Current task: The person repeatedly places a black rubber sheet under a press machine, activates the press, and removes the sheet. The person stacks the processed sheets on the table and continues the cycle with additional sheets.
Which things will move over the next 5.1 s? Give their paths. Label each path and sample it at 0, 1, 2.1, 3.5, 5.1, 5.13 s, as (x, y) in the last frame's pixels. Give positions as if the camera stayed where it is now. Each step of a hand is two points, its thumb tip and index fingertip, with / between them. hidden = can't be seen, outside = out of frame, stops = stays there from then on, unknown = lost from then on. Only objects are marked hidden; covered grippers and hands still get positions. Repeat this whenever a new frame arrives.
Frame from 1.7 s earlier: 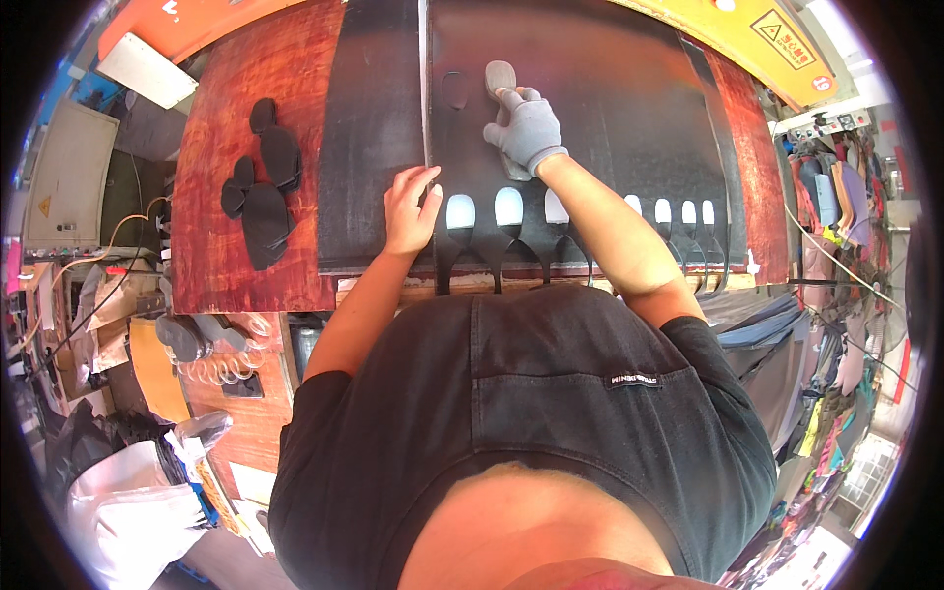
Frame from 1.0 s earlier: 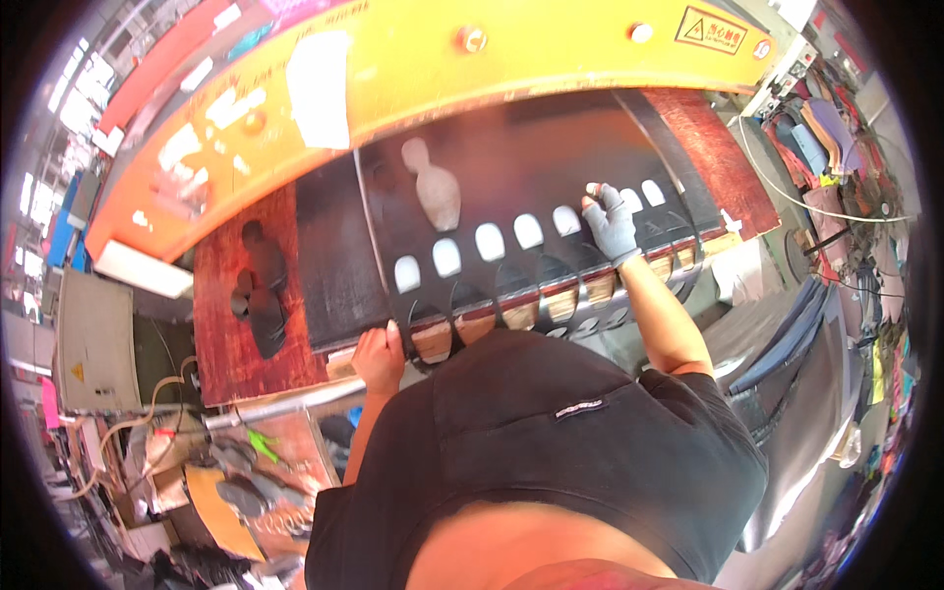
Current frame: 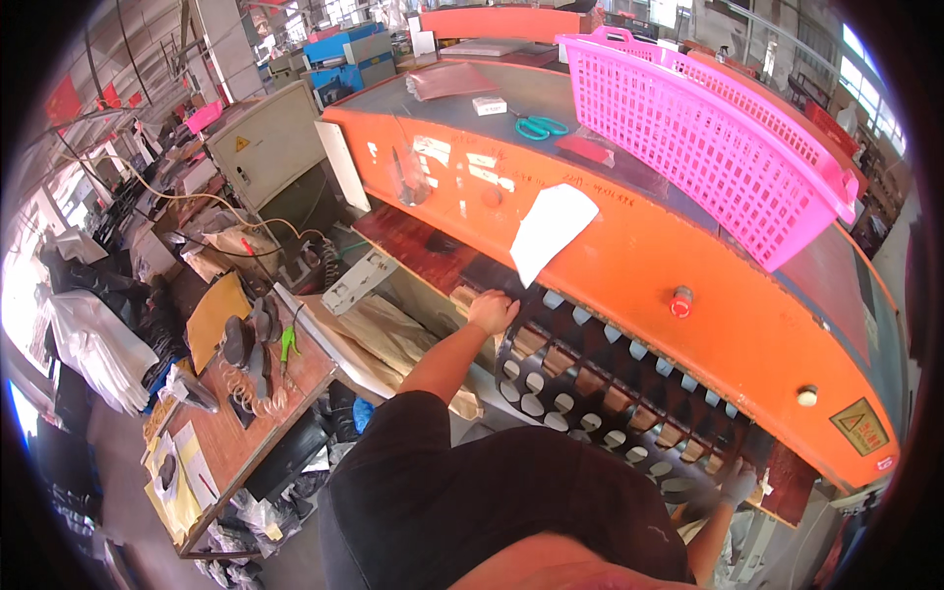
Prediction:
sole-shaped metal cutting die: (601, 260) (601, 260) (566, 442) (558, 442) hidden hidden
black rubber sheet with cutouts: (612, 369) (591, 452) (525, 504) (524, 496) (459, 570) (462, 569)
sliding red wooden press table: (575, 354) (517, 421) (470, 471) (462, 471) (455, 586) (458, 585)
left hand: (517, 304)/(506, 310) (410, 445)/(400, 449) (438, 437)/(446, 419) (389, 478)/(370, 476) (343, 445)/(338, 445) (343, 443)/(338, 442)
right hand: (741, 459)/(741, 463) outside (520, 455)/(558, 434) (528, 455)/(569, 436) outside outside

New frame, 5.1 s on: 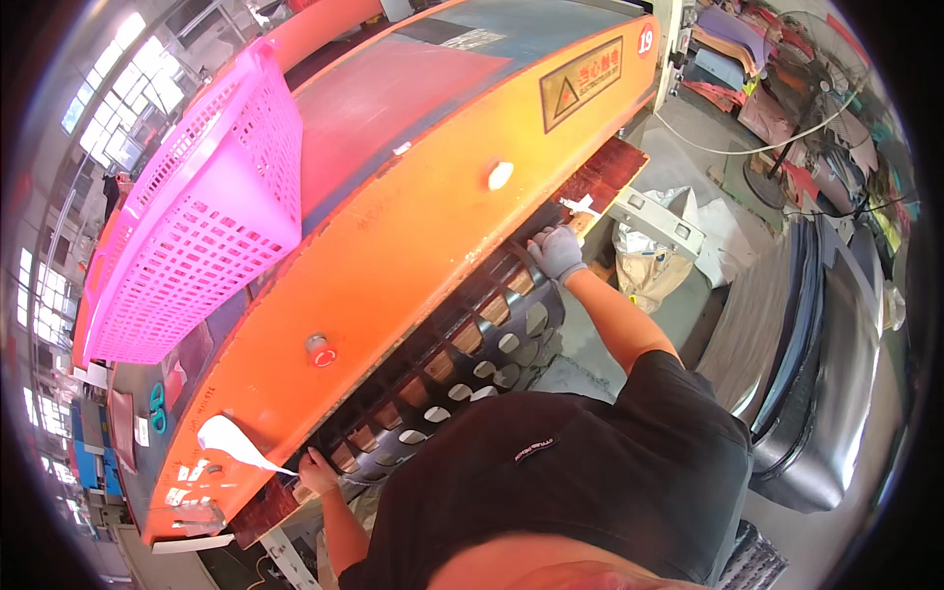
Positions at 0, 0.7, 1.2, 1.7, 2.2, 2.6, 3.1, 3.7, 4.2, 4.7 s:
sole-shaped metal cutting die: hidden (354, 361) (354, 361) (451, 442) (484, 455) (491, 482) stops
black rubber sheet with cutouts: (440, 366) (439, 373) (481, 457) (507, 477) (516, 480) (515, 478) (517, 475) (565, 490) (568, 501) (569, 497)
sliding red wooden press table: (437, 358) (439, 395) (468, 495) (496, 525) (496, 525) (496, 527) (518, 509) (574, 508) (577, 512) (583, 532)
left hand: (308, 447)/(316, 461) (339, 491)/(344, 498) (426, 575)/(425, 576) (435, 568)/(419, 559) (436, 568)/(422, 560) outside/(421, 585) outside outside outside outside
right hand: (529, 245)/(539, 247) (588, 273)/(596, 274) (621, 351)/(623, 331) (454, 502)/(439, 461) (490, 472)/(471, 436) (544, 435)/(542, 399) (662, 420)/(669, 404) (737, 345)/(725, 339) (683, 355)/(685, 348) (715, 372)/(713, 366)

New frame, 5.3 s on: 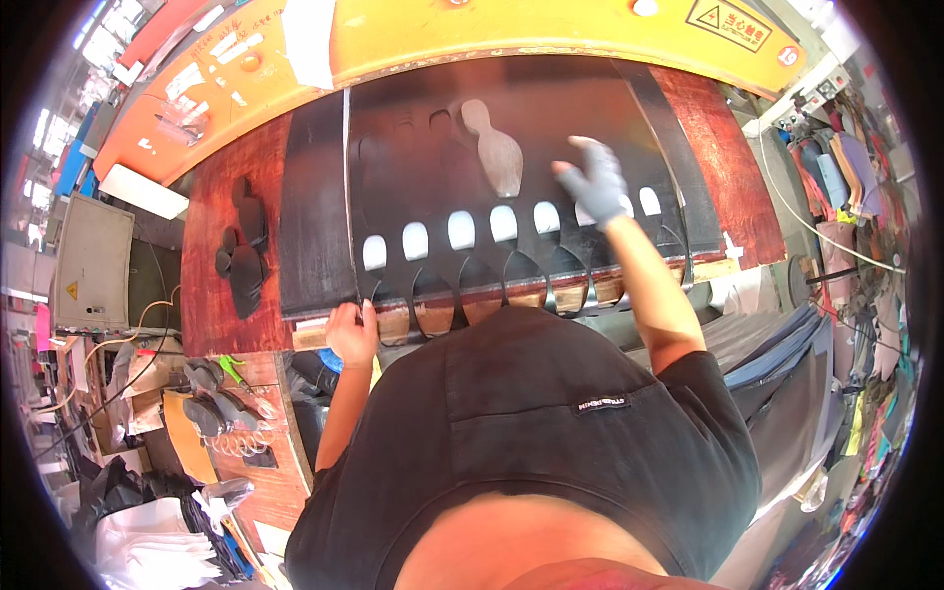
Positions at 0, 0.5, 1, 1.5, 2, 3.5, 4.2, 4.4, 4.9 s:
sole-shaped metal cutting die: (496, 150) (523, 162) (536, 165) (529, 129) (529, 107) stops
black rubber sheet with cutouts: (501, 195) (512, 222) (512, 222) (504, 186) (501, 171) (496, 157) (481, 121) (472, 126) (483, 106)
sliding red wooden press table: (475, 211) (484, 244) (485, 239) (480, 199) (474, 183) (479, 168) (483, 101) (481, 106) (499, 83)
left hand: (366, 301)/(359, 321) (370, 342)/(365, 362) (369, 340)/(365, 359) (364, 295)/(359, 314) (361, 275)/(356, 293) (349, 246)/(346, 266) (333, 117)/(326, 134) (321, 124)/(317, 141) (319, 115)/(311, 134)
right hand: (557, 168)/(574, 140) (511, 176)/(525, 139) (526, 184)/(535, 148) (518, 142)/(532, 121) (555, 111)/(573, 101) (673, 204)/(685, 195) (626, 0)/(625, 5) (621, 20)/(617, 22) (605, 79)/(610, 90)

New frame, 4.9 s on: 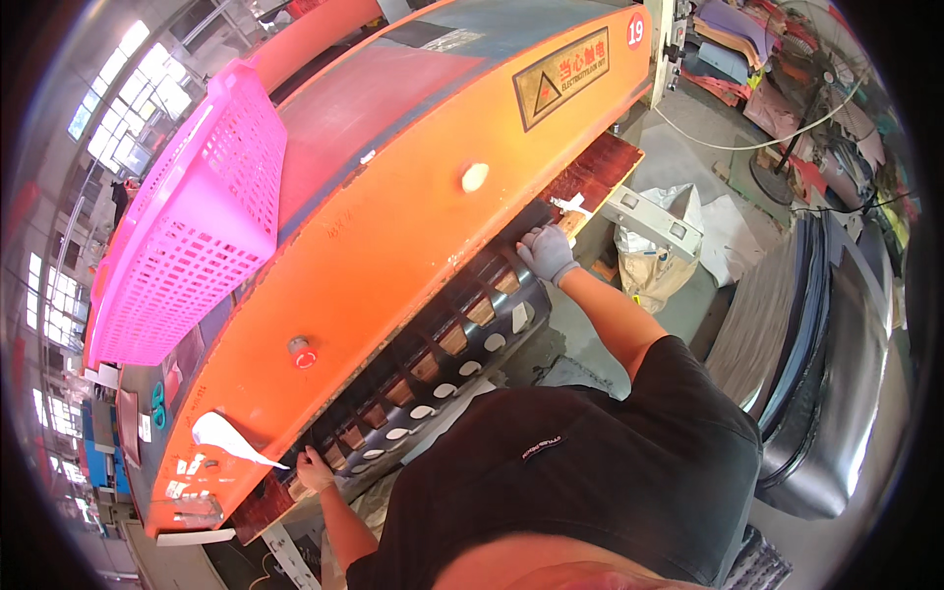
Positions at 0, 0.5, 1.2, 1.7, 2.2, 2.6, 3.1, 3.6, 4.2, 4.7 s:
sole-shaped metal cutting die: (474, 365) (474, 365) (474, 365) (503, 359) (515, 338) (506, 335) stops
black rubber sheet with cutouts: (431, 361) (420, 366) (474, 426) (496, 447) (496, 447) (496, 447) (497, 446) (493, 442) (522, 440) (538, 473)
sliding red wooden press table: (431, 351) (424, 367) (464, 461) (488, 471) (501, 457) (498, 452) (504, 472) (506, 466) (524, 438) (543, 469)
left hand: (307, 445)/(313, 460) (325, 465)/(330, 477) (417, 553)/(424, 564) (444, 583)/outside (441, 587)/outside (434, 582)/(441, 587) (431, 580)/(439, 587) (410, 561)/(415, 566) (392, 551)/(395, 551) (384, 554)/(387, 556)
right hand: (518, 247)/(529, 249) (548, 258)/(559, 261) (647, 317)/(647, 307) (493, 397)/(481, 364) (518, 391)/(509, 350) (509, 389)/(502, 354) (670, 349)/(674, 330) (680, 349)/(684, 344) (733, 378)/(720, 362) (664, 359)/(666, 355)

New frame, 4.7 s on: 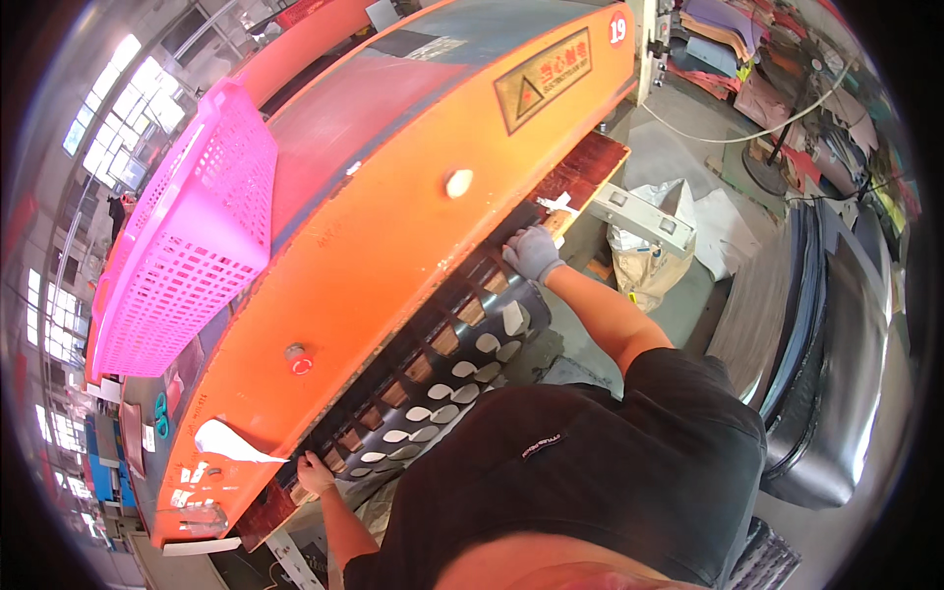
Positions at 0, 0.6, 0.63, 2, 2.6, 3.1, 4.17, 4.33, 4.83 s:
sole-shaped metal cutting die: (411, 272) (411, 272) (411, 272) (527, 321) (528, 326) (521, 314) (485, 299) (485, 299) hidden
black rubber sheet with cutouts: (425, 366) (433, 389) (434, 391) (499, 466) (499, 466) (489, 455) (458, 409) (432, 390) (414, 374)
sliding red wooden press table: (422, 354) (440, 396) (442, 400) (509, 468) (507, 466) (501, 456) (470, 429) (437, 402) (414, 367)
left hand: (306, 450)/(312, 461) (337, 496)/(344, 509) (343, 503)/(350, 516) outside outside outside (391, 567)/(399, 577) (358, 535)/(365, 546) (298, 457)/(303, 470)
right hand: (504, 251)/(516, 255) (566, 281)/(571, 280) (574, 287)/(579, 285) (554, 382)/(540, 340) (549, 379)/(535, 337) (540, 363)/(528, 318) (642, 305)/(647, 302) (593, 280)/(598, 277) (462, 195)/(465, 199)

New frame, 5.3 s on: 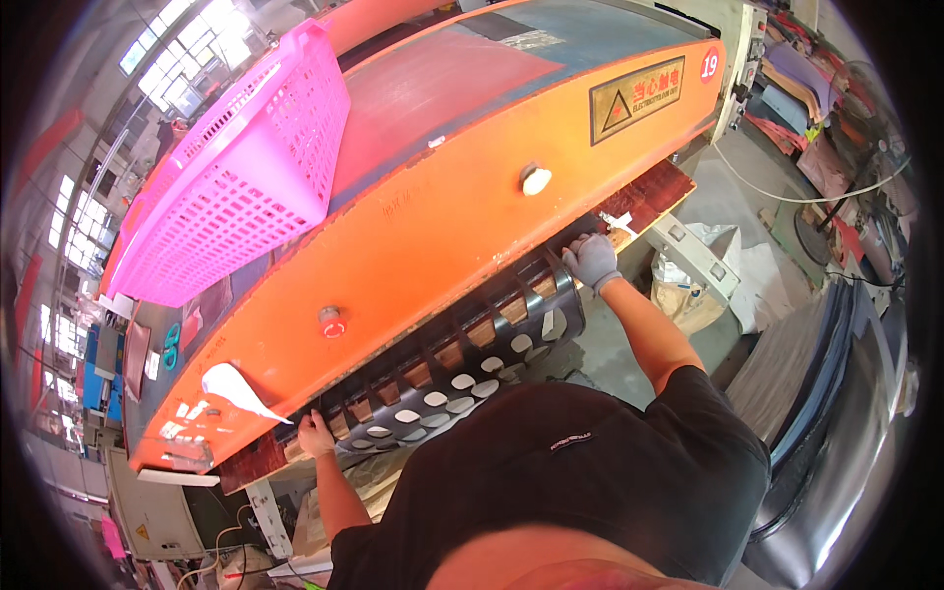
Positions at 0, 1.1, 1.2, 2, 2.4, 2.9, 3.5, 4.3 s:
sole-shaped metal cutting die: hidden (543, 331) (543, 333) (597, 327) (594, 307) (594, 307) hidden hidden
black rubber sheet with cutouts: (450, 357) (481, 446) (483, 451) (503, 474) (501, 471) (525, 439) (627, 362) (629, 343)
sliding red wooden press table: (447, 342) (490, 446) (492, 450) (512, 474) (510, 473) (544, 456) (609, 373) (627, 326)
left hand: (313, 409)/(316, 424) (401, 560)/(405, 569) (405, 566)/(409, 575) outside outside (412, 579)/(416, 589) (462, 466)/(464, 488) (456, 444)/(452, 471)
right hand: (564, 251)/(575, 255) (566, 391)/(576, 342) (561, 395)/(568, 345) (612, 396)/(622, 352) (651, 380)/(669, 345) (706, 357)/(707, 357) (677, 160)/(673, 171) (688, 240)/(691, 248)

